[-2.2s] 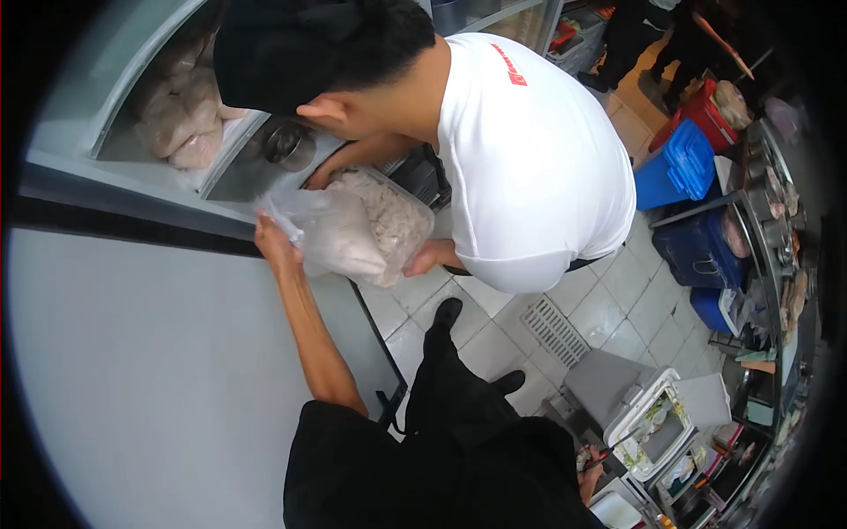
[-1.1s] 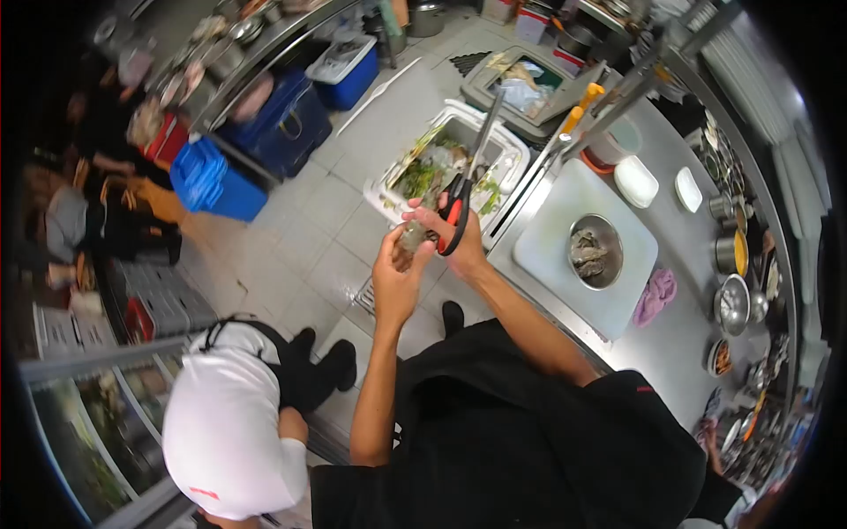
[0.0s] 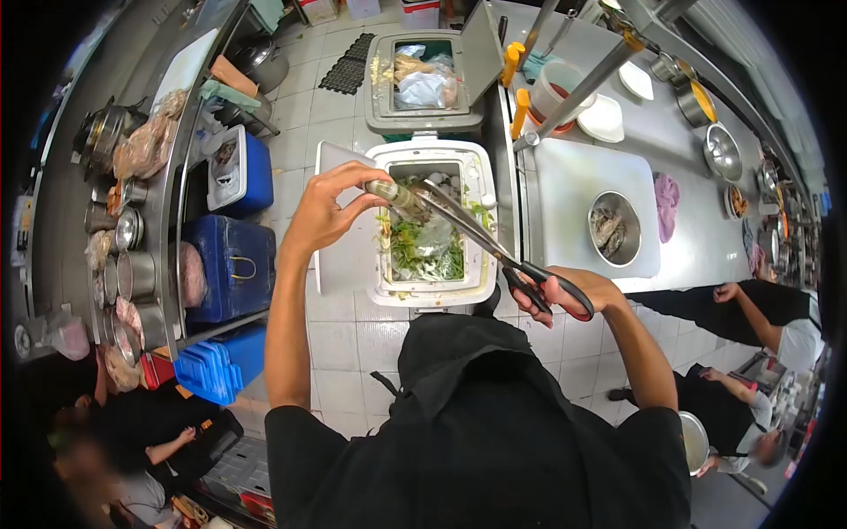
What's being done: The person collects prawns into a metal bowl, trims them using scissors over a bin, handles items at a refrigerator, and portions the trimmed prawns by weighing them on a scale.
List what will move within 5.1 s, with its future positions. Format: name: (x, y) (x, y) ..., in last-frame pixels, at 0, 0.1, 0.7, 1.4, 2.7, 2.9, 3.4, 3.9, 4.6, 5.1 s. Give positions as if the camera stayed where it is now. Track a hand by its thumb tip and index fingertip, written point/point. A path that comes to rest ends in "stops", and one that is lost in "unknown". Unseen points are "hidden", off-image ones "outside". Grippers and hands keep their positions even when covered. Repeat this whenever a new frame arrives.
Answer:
black and red kitchen scissors: (506, 259) (510, 259) (518, 248) (503, 241) (497, 252) (493, 249) (489, 242) (476, 240) (465, 231) (460, 240)
raw grey prawn: (398, 198) (400, 192) (411, 186) (408, 170) (401, 178) (393, 169) (389, 160) (370, 166) (365, 144) (366, 141)
left hand: (379, 198)/(387, 177) (386, 196)/(395, 173) (400, 188)/(416, 165) (393, 171)/(417, 147) (393, 181)/(404, 157) (387, 174)/(399, 149) (389, 173)/(399, 145) (364, 169)/(369, 144) (361, 150)/(364, 123) (349, 135)/(372, 130)
right hand: (553, 279)/(531, 306) (556, 278)/(535, 303) (547, 273)/(551, 283) (505, 272)/(538, 286) (511, 288)/(527, 299) (527, 283)/(520, 294) (524, 282)/(523, 287) (504, 268)/(505, 279) (465, 261)/(513, 286) (475, 264)/(492, 290)

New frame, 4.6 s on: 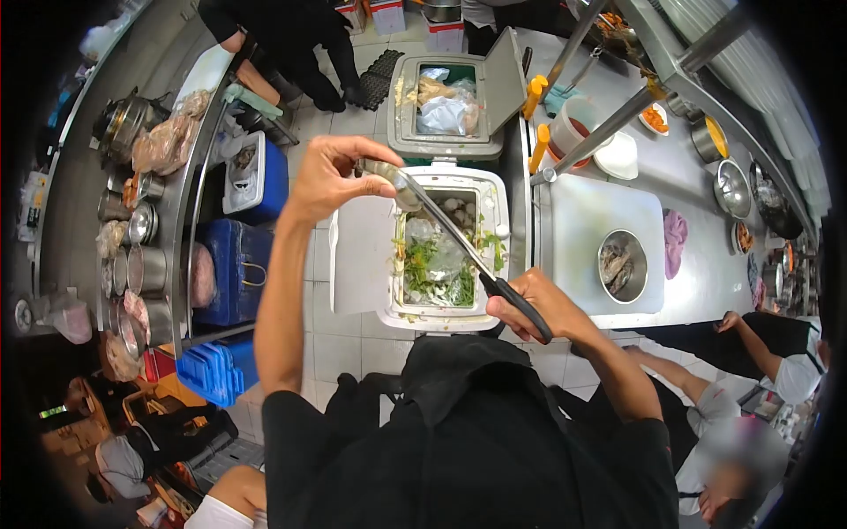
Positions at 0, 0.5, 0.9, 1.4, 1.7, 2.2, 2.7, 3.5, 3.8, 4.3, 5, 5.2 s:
black and red kitchen scissors: (484, 271) (478, 277) (484, 276) (531, 288) (625, 331) (651, 287) (646, 284) (655, 278) (666, 275) (657, 285) (661, 275) (661, 258)
raw grey prawn: (394, 179) (394, 173) (415, 169) (470, 176) (617, 244) (624, 266) (624, 266) (624, 266) hidden hidden hidden hidden
raw grey-brown prawn: hidden hidden hidden hidden hidden hidden hidden hidden hidden (618, 237) (625, 206) (632, 201)
left hand: (393, 187)/(397, 159) (380, 169)/(402, 164) (415, 178)/(430, 176) (491, 185)/(485, 195) (637, 248)/(626, 256) (627, 251)/(607, 237) (614, 264)/(601, 263) (611, 235)/(608, 224) (636, 229)/(635, 225) (616, 228)/(621, 232) (625, 220)/(618, 197) (636, 212)/(617, 198)
right hand: (483, 300)/(524, 324) (491, 302)/(504, 325) (499, 305)/(499, 323) (527, 304)/(543, 346) (627, 348)/(600, 350) (636, 283)/(633, 293) (634, 277)/(627, 288) (641, 277)/(639, 280) (653, 273)/(655, 273) (645, 293)/(643, 291) (646, 279)/(647, 286) (650, 272)/(656, 271)

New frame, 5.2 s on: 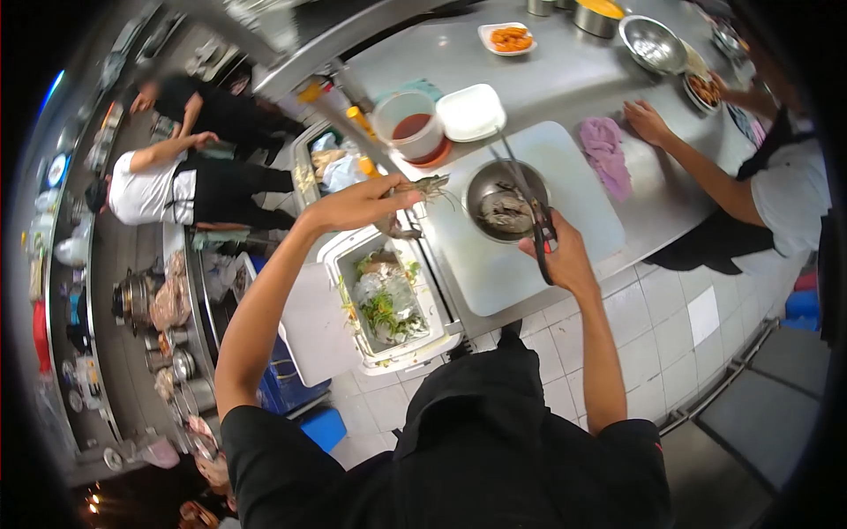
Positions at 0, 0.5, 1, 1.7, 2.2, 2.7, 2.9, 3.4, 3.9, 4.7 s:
black and red kitchen scissors: (533, 208) (354, 230) (327, 244) (339, 230) (319, 233) (352, 241) (351, 297) (339, 302) (359, 282) (362, 292)
raw grey-brown prawn: (421, 186) (260, 253) (267, 260) (282, 253) (267, 261) (288, 271) (287, 281) (288, 288) (282, 277) (321, 286)
left hand: (418, 201)/(413, 193) (251, 263)/(248, 246) (256, 264)/(256, 250) (275, 264)/(262, 250) (261, 270)/(244, 264) (281, 280)/(265, 275) (282, 293)/(267, 297) (281, 301)/(268, 309) (283, 292)/(272, 292) (306, 305)/(315, 292)
right hand: (520, 235)/(542, 224) (376, 270)/(388, 212) (343, 276)/(370, 226) (360, 270)/(375, 205) (342, 272)/(343, 199) (358, 277)/(387, 250) (349, 318)/(371, 321) (340, 325)/(367, 330) (363, 323)/(384, 270) (381, 313)/(389, 276)

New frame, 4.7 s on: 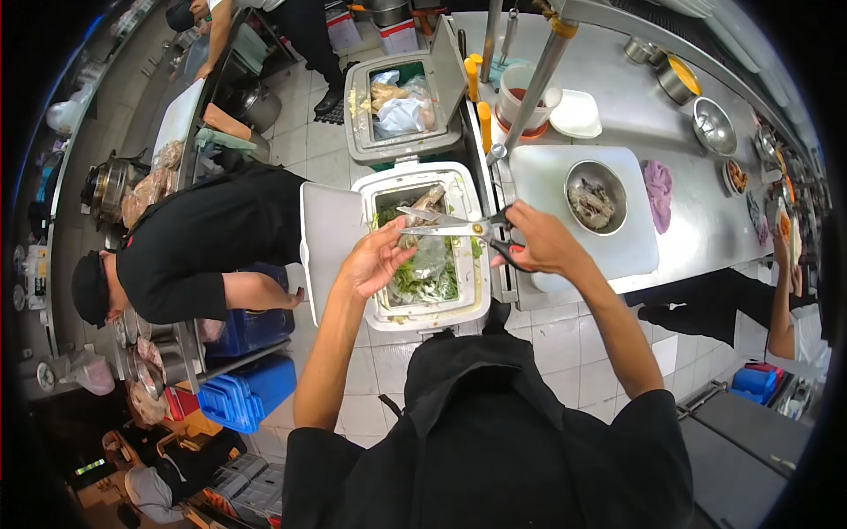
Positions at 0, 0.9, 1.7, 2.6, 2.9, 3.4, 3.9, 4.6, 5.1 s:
black and red kitchen scissors: (476, 229) (508, 253) (503, 237) (461, 245) (460, 250) (460, 252) (443, 249) (438, 250) (434, 256)
raw grey-brown prawn: (421, 208) (397, 204) (402, 200) (371, 198) (361, 200) (363, 209) (350, 210) (325, 205) (328, 218)
left hand: (397, 223)/(405, 214) (386, 204)/(390, 186) (388, 197)/(393, 179) (371, 192)/(373, 182) (367, 200)/(368, 184) (359, 211)/(364, 191) (335, 213)/(338, 193) (327, 214)/(327, 193) (340, 229)/(338, 208)
right hand: (496, 257)/(513, 221) (533, 259)/(536, 289) (531, 252)/(551, 264) (479, 278)/(492, 274) (469, 276)/(510, 291) (479, 278)/(503, 287) (461, 274)/(484, 280) (458, 278)/(479, 283) (451, 284)/(484, 284)

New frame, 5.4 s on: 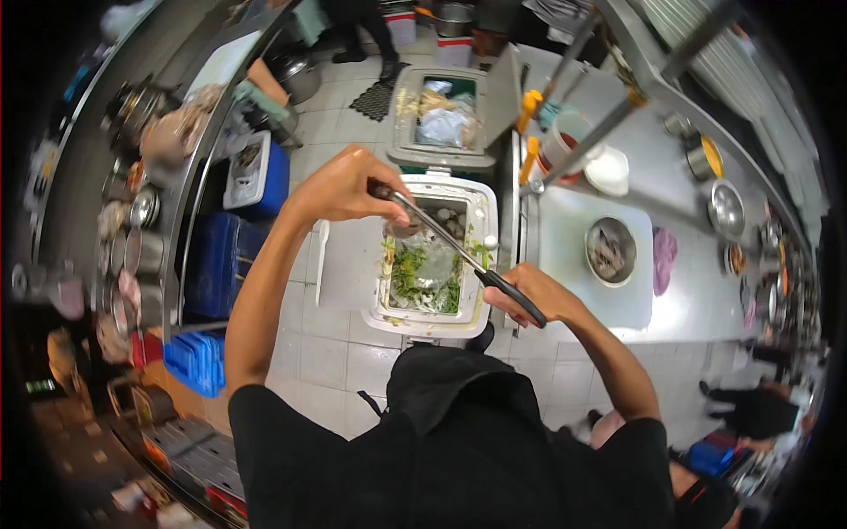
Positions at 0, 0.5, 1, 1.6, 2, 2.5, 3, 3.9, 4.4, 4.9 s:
black and red kitchen scissors: (476, 267) (623, 330) (645, 322) (656, 291) (661, 273) (661, 273) hidden hidden hidden hidden
metal bowl of prawns: (610, 251) (610, 251) (612, 251) (668, 285) (729, 304) (762, 317) (788, 297) (788, 272) stops
raw grey-brown prawn: (393, 202) (594, 238) hidden hidden hidden hidden hidden hidden hidden hidden
left hand: (405, 216)/(404, 196) (595, 229)/(587, 220) (593, 241)/(584, 229) (656, 278)/(648, 271) (723, 297)/(719, 297) (762, 293)/(752, 293) (789, 296)/(784, 289) (788, 274)/(789, 267) (783, 267)/(781, 264) (789, 267)/(788, 263)
right hand: (482, 291)/(516, 310) (602, 344)/(605, 353) (635, 333)/(632, 337) (728, 304)/(729, 300) (760, 304)/(757, 301) (770, 325)/(771, 319) (793, 304)/(792, 298) (781, 277)/(781, 273) (784, 279)/(784, 279) (792, 290)/(791, 288)

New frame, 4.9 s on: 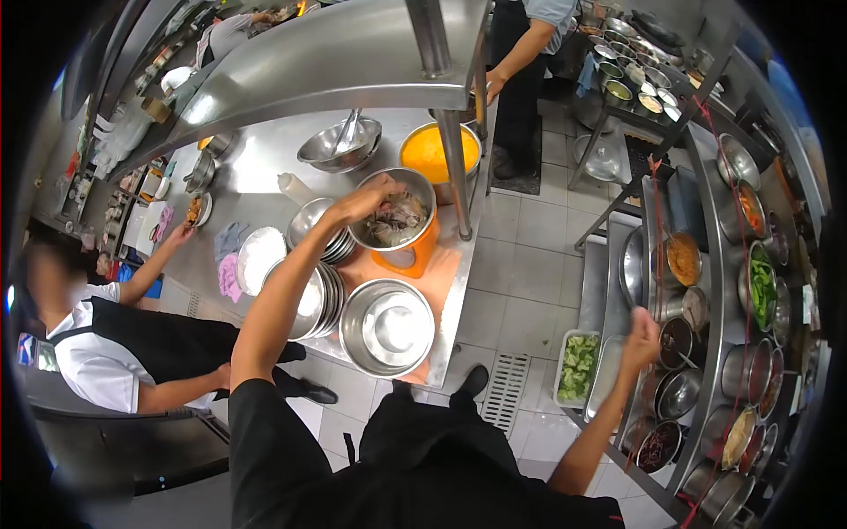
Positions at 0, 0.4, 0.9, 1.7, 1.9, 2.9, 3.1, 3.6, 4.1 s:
trimmed raw prawn: hidden (404, 214) (390, 220) (391, 211) (391, 215) (404, 211) (410, 211) (399, 214) (387, 216)
left hand: (401, 191)/(396, 183) (398, 224)/(403, 200) (396, 208)/(410, 193) (403, 195)/(416, 192) (401, 189)/(419, 190) (388, 221)/(407, 197) (402, 220)/(417, 197) (395, 205)/(406, 202) (383, 217)/(403, 201)
right hand: (639, 310)/(640, 307) (421, 216)/(423, 211) (392, 199)/(397, 199) (389, 226)/(387, 218) (391, 212)/(393, 201) (410, 194)/(405, 204) (464, 236)/(458, 255) (687, 297)/(688, 289) (688, 299)/(689, 300)

